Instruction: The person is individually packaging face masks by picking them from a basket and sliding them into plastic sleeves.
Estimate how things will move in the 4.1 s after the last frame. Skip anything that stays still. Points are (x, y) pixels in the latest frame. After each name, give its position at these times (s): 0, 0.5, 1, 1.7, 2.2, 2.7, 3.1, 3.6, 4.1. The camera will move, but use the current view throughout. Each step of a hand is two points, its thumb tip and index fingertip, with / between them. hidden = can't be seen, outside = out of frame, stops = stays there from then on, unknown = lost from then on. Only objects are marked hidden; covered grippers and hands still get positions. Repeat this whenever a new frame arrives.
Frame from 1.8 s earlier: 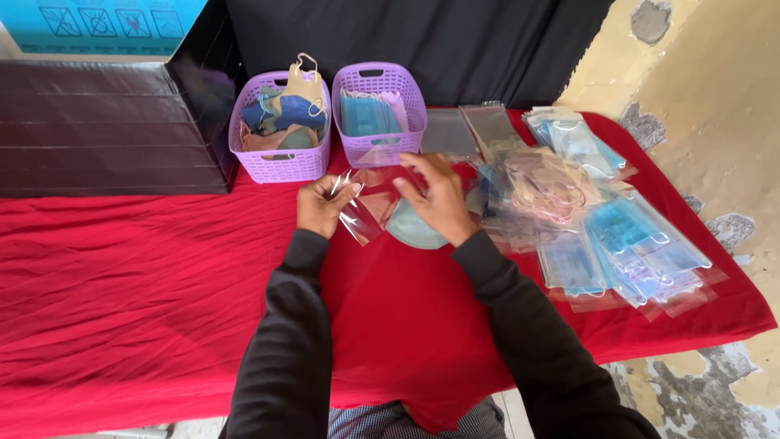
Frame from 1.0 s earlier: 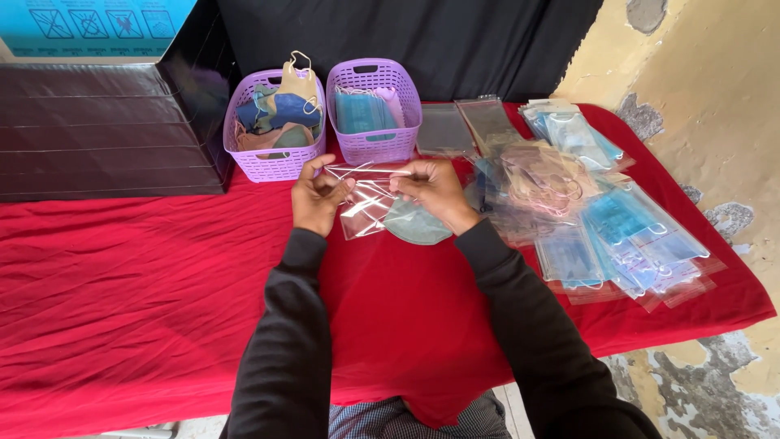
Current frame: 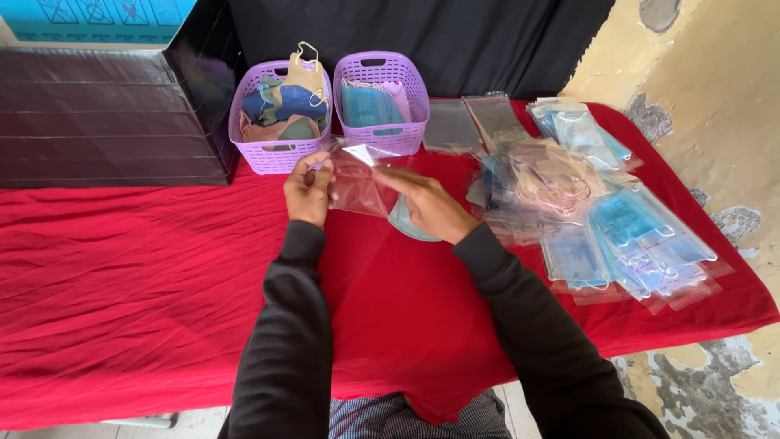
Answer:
clear plastic sleeve: (363, 180) (363, 187) (369, 192) (347, 184) (343, 189) (335, 183) (334, 182) (346, 172) (360, 154)
gray-green face mask: (409, 222) (409, 222) (409, 222) (409, 222) (431, 231) (399, 199) (381, 208) (393, 191) (381, 196)
left hand: (328, 163)/(327, 154) (314, 154)/(324, 140) (336, 161)/(351, 146) (344, 159)/(329, 140) (332, 156)/(311, 140) (318, 153)/(299, 140) (320, 157)/(297, 139) (324, 161)/(324, 138) (329, 165)/(357, 141)
right hand: (412, 194)/(370, 169) (398, 210)/(349, 175) (379, 203)/(354, 177) (369, 215)/(345, 193) (414, 220)/(411, 209) (411, 170)/(409, 169) (387, 191)/(391, 189) (397, 179)/(405, 178) (382, 184)/(390, 174)

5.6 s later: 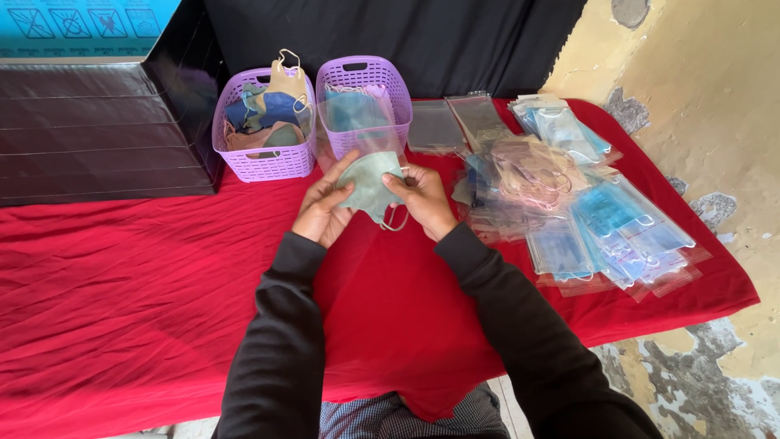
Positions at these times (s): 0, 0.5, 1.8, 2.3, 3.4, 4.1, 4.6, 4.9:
clear plastic sleeve: (360, 140) (375, 166) (383, 163) (386, 162) (379, 171) (378, 174) (374, 170) (369, 181)
gray-green face mask: (369, 183) (376, 178) (383, 174) (384, 168) (378, 176) (376, 180) (375, 178) (370, 186)
left hand: (354, 187)/(354, 152) (347, 174)/(358, 158) (356, 181)/(351, 168) (361, 185)/(358, 176) (355, 176)/(352, 181) (340, 173)/(327, 166) (332, 167)/(339, 158) (357, 175)/(366, 166)
right hand: (380, 176)/(383, 178) (383, 175)/(389, 182) (386, 176)/(390, 175) (390, 166)/(394, 164) (373, 175)/(381, 181) stops

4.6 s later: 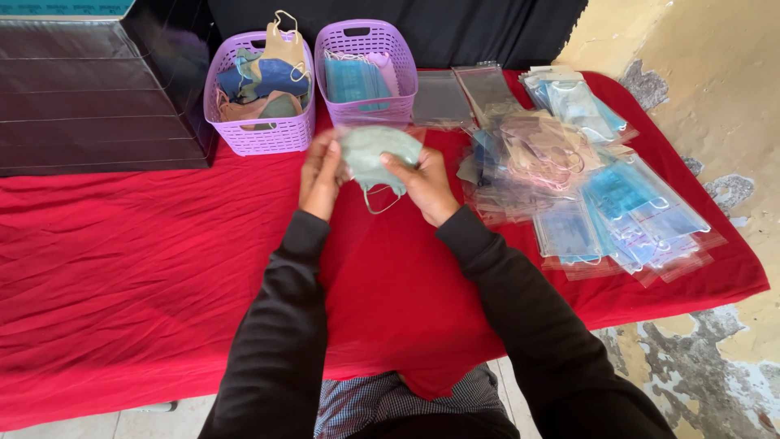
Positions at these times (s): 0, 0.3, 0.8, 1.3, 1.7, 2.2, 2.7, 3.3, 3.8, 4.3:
clear plastic sleeve: (378, 146) (372, 158) (352, 161) (355, 154) (358, 139) (327, 135) (329, 143) stops
gray-green face mask: (379, 155) (373, 163) (364, 186) (366, 180) (371, 173) (337, 149) (336, 151) (334, 146) (338, 146) (331, 147)
left hand: (332, 142)/(340, 133) (359, 152)/(369, 142) (326, 159)/(335, 112) (343, 172)/(342, 114) (353, 174)/(354, 130) (315, 152)/(307, 112) (291, 142)/(315, 118) (275, 140)/(304, 117) (284, 141)/(309, 117) (285, 140)/(308, 117)
right hand: (375, 151)/(382, 156) (379, 155)/(382, 158) (367, 180)/(367, 172) (368, 176)/(368, 171) (374, 165)/(373, 165) (354, 194)/(344, 169) (349, 203)/(334, 161) (346, 209)/(328, 181) (341, 209)/(325, 178) (337, 217)/(323, 174)

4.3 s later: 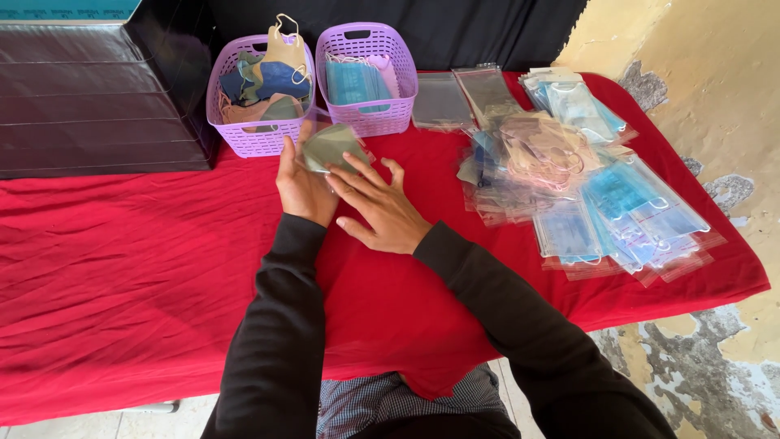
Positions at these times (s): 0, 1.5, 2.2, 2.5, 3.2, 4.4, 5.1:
gray-green face mask: (331, 149) (329, 136) (330, 128) (325, 134) (320, 141) (329, 143) (333, 144)
left hand: (286, 142)/(308, 119) (302, 144)/(330, 131) (352, 153)/(371, 140) (315, 141)/(342, 134) (315, 146)/(346, 132) (339, 161)/(357, 163) (378, 151)/(372, 145)
right hand: (338, 218)/(323, 176) (345, 202)/(336, 169) (348, 193)/(339, 151) (351, 197)/(336, 157) (342, 203)/(326, 165) (346, 196)/(336, 163) (350, 195)/(339, 159)

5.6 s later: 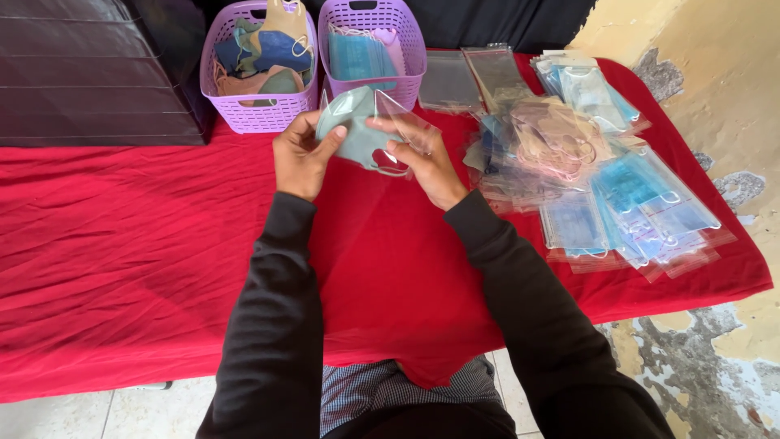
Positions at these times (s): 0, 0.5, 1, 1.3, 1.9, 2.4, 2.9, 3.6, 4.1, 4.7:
clear plastic sleeve: (375, 129) (367, 143) (358, 133) (416, 94) (551, 127) stops
gray-green face mask: (353, 126) (348, 141) (343, 134) (401, 89) (551, 118) stops
clear plastic sleeve: (448, 80) (448, 80) (448, 80) (448, 80) (448, 80) (448, 80) (448, 80) (445, 99) (400, 191) (413, 172)
left hand: (348, 129)/(337, 115) (352, 131)/(344, 139) (339, 120)/(333, 133) (305, 115)/(317, 120) (354, 159)/(353, 158) (359, 172)/(358, 164) (360, 173)/(359, 164) (360, 172)/(358, 164) (384, 190)/(387, 169) (372, 187)/(369, 167)
right hand: (383, 144)/(368, 118) (372, 153)/(360, 136) (386, 142)/(387, 124) (444, 103)/(444, 97) (559, 160)/(562, 137) (427, 150)/(440, 124) (422, 120)/(437, 93) (435, 130)/(432, 125) (388, 156)/(380, 152) (279, 112)/(265, 100)

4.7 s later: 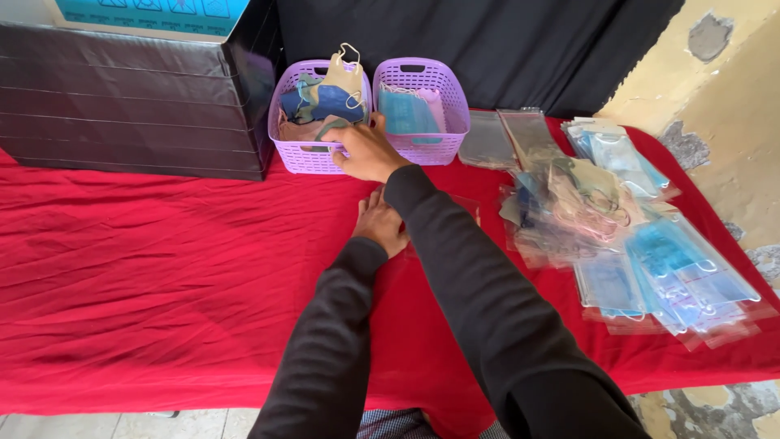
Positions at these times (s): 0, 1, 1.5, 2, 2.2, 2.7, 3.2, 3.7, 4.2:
clear plastic sleeve: (453, 219) (449, 238) (449, 238) (450, 230) (432, 219) (391, 189) (414, 182) (425, 198) (417, 198)
gray-green face mask: (333, 127) (421, 171) (421, 193) (487, 143) (485, 154) (452, 202) (443, 212) stops
left hand: (409, 229)/(408, 211) (406, 179)/(403, 175) (418, 207)/(408, 176) (427, 230)/(424, 188) (406, 221)/(403, 197) (362, 180)/(361, 163) (389, 175)/(389, 166) (410, 186)/(404, 180) (405, 189)/(399, 185)
right hand: (334, 155)/(323, 143) (461, 167)/(454, 158) (433, 189)/(437, 186) (481, 160)/(498, 142) (471, 181)/(492, 144) (462, 205)/(484, 161) (417, 205)/(421, 170) (430, 191)/(430, 189) (421, 202)/(419, 193)

